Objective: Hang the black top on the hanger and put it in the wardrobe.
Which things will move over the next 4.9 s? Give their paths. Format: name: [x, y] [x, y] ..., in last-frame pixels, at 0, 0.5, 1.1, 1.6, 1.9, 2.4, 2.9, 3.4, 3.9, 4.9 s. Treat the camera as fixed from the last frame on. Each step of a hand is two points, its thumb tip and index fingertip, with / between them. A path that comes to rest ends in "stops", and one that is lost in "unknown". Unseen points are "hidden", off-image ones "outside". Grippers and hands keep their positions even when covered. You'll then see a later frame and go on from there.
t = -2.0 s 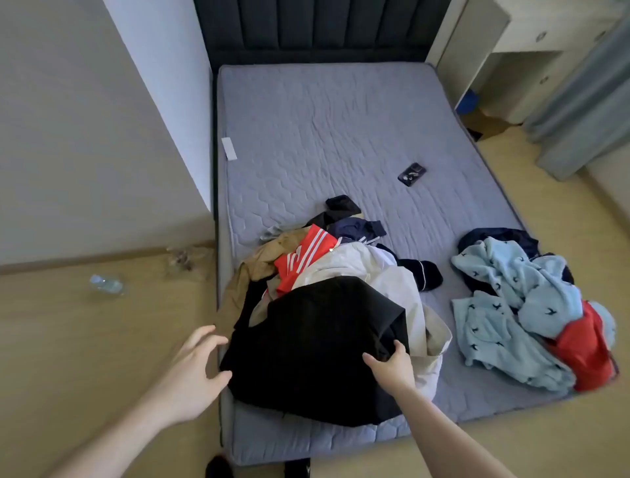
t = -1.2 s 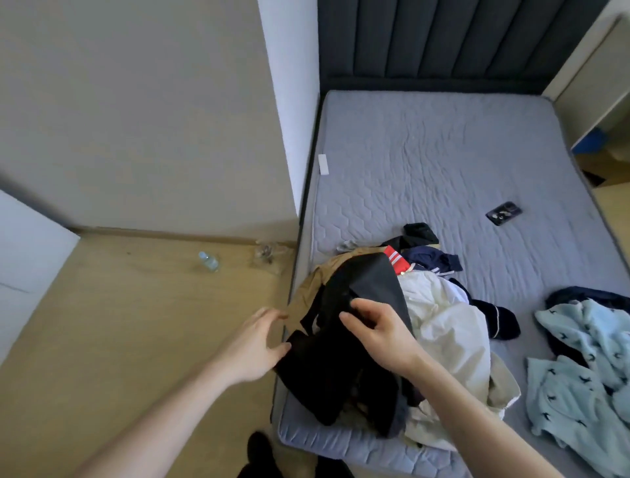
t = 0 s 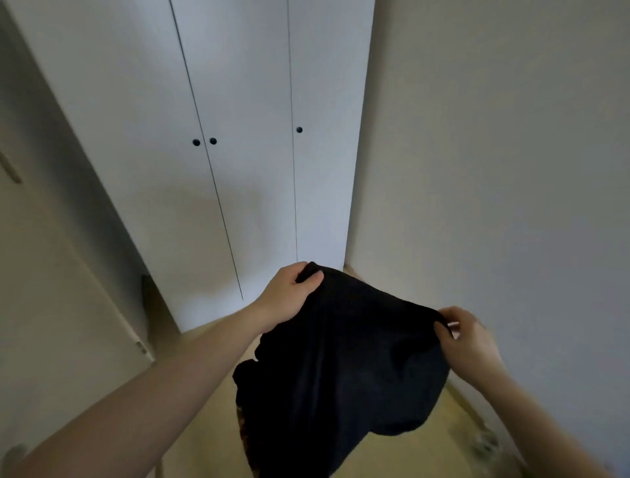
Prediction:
black top with patterned sleeve: [335, 365] [285, 274] [263, 206] [259, 183] [263, 175] [282, 172] [309, 185] [335, 195] [306, 186] [245, 177]
white wardrobe door: [251, 143] [251, 143] [251, 143] [251, 143] [251, 143] [240, 93] [267, 100] [298, 110] [291, 152] [291, 152]
white wardrobe door: [148, 163] [148, 163] [148, 163] [148, 163] [148, 163] [148, 163] [148, 163] [148, 163] [148, 163] [127, 129]
left hand: [321, 271]/[325, 283] [279, 186]/[281, 193] [234, 142]/[234, 153] [215, 146]/[214, 154] [214, 146]/[211, 136] [220, 146]/[218, 145] [267, 159]/[267, 158] [302, 164]/[313, 163] [233, 160]/[226, 146] [199, 157]/[199, 148]
right hand: [434, 322]/[433, 320] [283, 256]/[300, 233] [285, 164]/[277, 167] [272, 137]/[267, 145] [270, 136]/[274, 142] [287, 135]/[292, 139] [312, 144]/[323, 151] [336, 153]/[348, 161] [300, 149]/[308, 158] [245, 138]/[249, 147]

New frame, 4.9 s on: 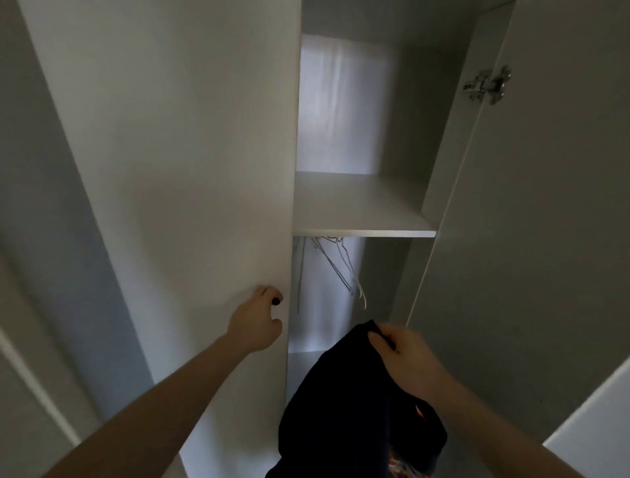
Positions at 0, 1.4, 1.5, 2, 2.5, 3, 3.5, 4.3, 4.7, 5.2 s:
black top with patterned sleeve: [349, 409] outside [256, 467] [318, 404] [299, 353] [268, 346] [268, 354] [240, 413] outside outside
white wardrobe door: [192, 237] [1, 297] stops
white wire hanger: hidden [216, 267] [216, 267] [216, 267] [216, 267] [216, 267] [216, 270] [198, 337] [244, 419] outside
left hand: [274, 323]/[279, 302] [214, 433]/[215, 398] [225, 409]/[226, 406] [252, 362]/[248, 362] [193, 286]/[184, 268] [212, 286]/[202, 273] [212, 285]/[215, 284] [191, 384]/[199, 382] [205, 406]/[211, 421] outside
right hand: [371, 333]/[374, 353] [243, 365]/[258, 382] [258, 356]/[271, 374] [301, 329]/[316, 344] [296, 297]/[304, 310] [288, 295]/[296, 308] [283, 298]/[293, 311] [270, 361]/[273, 374] [287, 413]/[286, 399] outside

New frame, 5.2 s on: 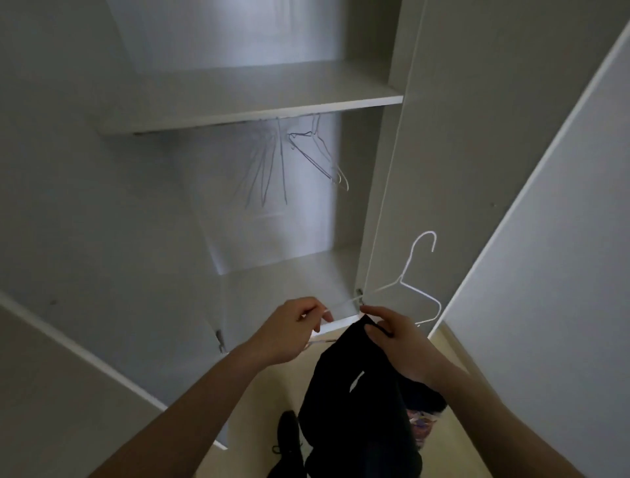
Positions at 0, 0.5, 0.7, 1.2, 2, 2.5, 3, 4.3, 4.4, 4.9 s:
black top with patterned sleeve: [359, 409] [417, 455] [400, 453] [371, 406] [376, 382] [355, 378] [380, 396] [248, 347] [243, 351] [319, 323]
white wire hanger: [389, 303] [498, 338] [494, 360] [491, 296] [478, 323] [454, 370] [371, 273] [426, 296] [422, 293] [382, 280]
left hand: [321, 306]/[331, 322] [399, 367]/[405, 339] [407, 370]/[393, 333] [385, 311]/[387, 318] [368, 264]/[371, 266] [350, 237]/[350, 250] [373, 355]/[338, 327] [266, 237]/[263, 261] [266, 231]/[262, 255] [364, 200]/[357, 224]
right hand: [366, 327]/[358, 312] [433, 321]/[418, 322] [420, 311]/[406, 310] [432, 311]/[422, 300] [488, 306]/[470, 326] [421, 320]/[422, 340] [382, 278]/[386, 301] [465, 265]/[454, 286] [454, 262]/[446, 281] [397, 250]/[388, 276]

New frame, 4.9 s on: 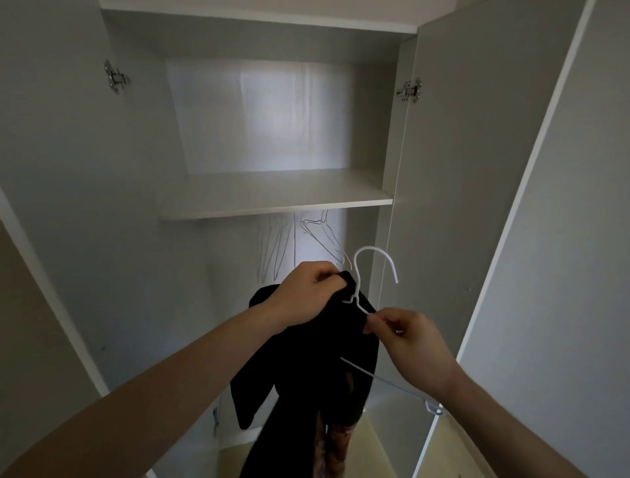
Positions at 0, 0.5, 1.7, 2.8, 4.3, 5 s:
black top with patterned sleeve: [310, 370] [321, 379] [296, 339] [340, 364] [246, 339] [242, 344]
white wire hanger: [354, 335] [382, 324] [373, 260] [337, 268] [249, 262] [246, 276]
left hand: [346, 278]/[341, 295] [340, 289]/[327, 299] [309, 222]/[296, 235] [299, 277]/[285, 299] [246, 270]/[248, 288] [243, 295]/[235, 307]
right hand: [369, 315]/[362, 335] [424, 323]/[420, 315] [376, 351]/[374, 348] [386, 331]/[388, 296] [247, 288]/[237, 280] [296, 296]/[291, 293]

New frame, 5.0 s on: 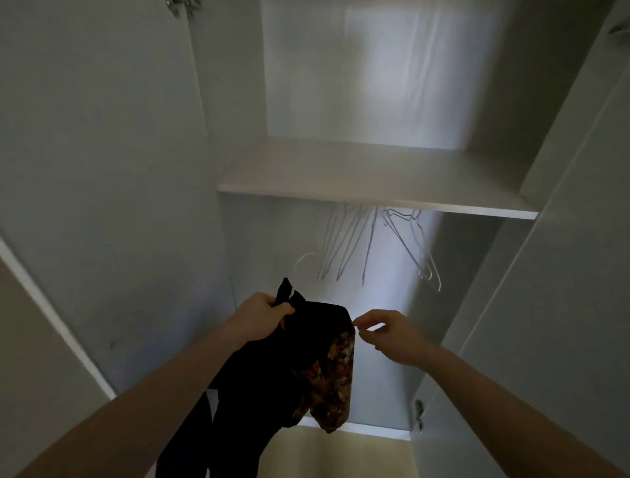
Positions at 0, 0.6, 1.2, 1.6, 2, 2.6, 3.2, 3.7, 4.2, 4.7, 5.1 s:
black top with patterned sleeve: [276, 375] [263, 342] [282, 279] [292, 272] [288, 287] [290, 268] [286, 281] [292, 271] stops
white wire hanger: [298, 284] [265, 249] [281, 205] hidden hidden hidden hidden hidden hidden hidden hidden
white wire hanger: [328, 241] [328, 241] [328, 241] [328, 241] [328, 241] [328, 241] [328, 241] [328, 241] [324, 247] [314, 243] [309, 256]
left hand: [291, 308]/[277, 324] [266, 274]/[259, 289] [282, 218]/[277, 229] [289, 210]/[287, 215] [287, 215]/[287, 223] [283, 209]/[279, 210] [289, 221]/[287, 226] [288, 237]/[288, 227] [327, 252]/[325, 251] [315, 255]/[316, 252] [300, 310]/[304, 307]
right hand: [358, 329]/[351, 324] [330, 291]/[327, 282] [333, 264]/[331, 258] [335, 260]/[333, 254] [340, 269]/[337, 263] [332, 275]/[332, 269] [335, 270]/[334, 264] [334, 277]/[333, 271] [338, 279]/[336, 273] [348, 288]/[347, 280] [358, 316]/[355, 308]

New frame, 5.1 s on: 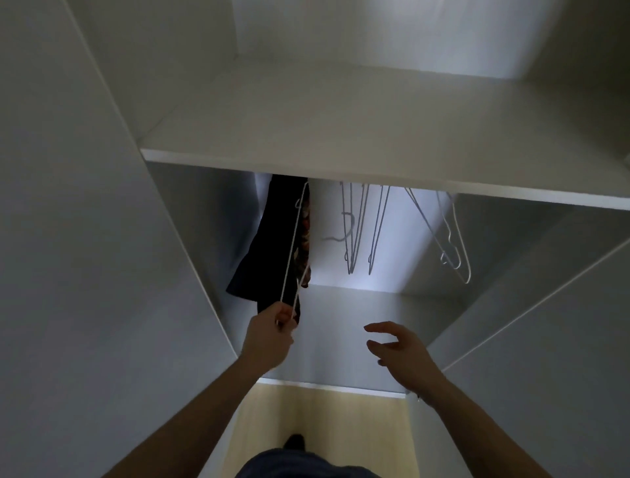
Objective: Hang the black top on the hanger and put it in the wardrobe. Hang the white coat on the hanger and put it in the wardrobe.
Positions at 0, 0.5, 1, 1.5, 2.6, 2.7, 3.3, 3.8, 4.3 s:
white wire hanger: [300, 251] [333, 360] outside outside hidden hidden hidden hidden hidden
left hand: [289, 322]/[293, 320] [285, 439]/[291, 439] outside outside unknown
right hand: [367, 340]/[364, 327] [370, 467]/[367, 446] outside outside unknown

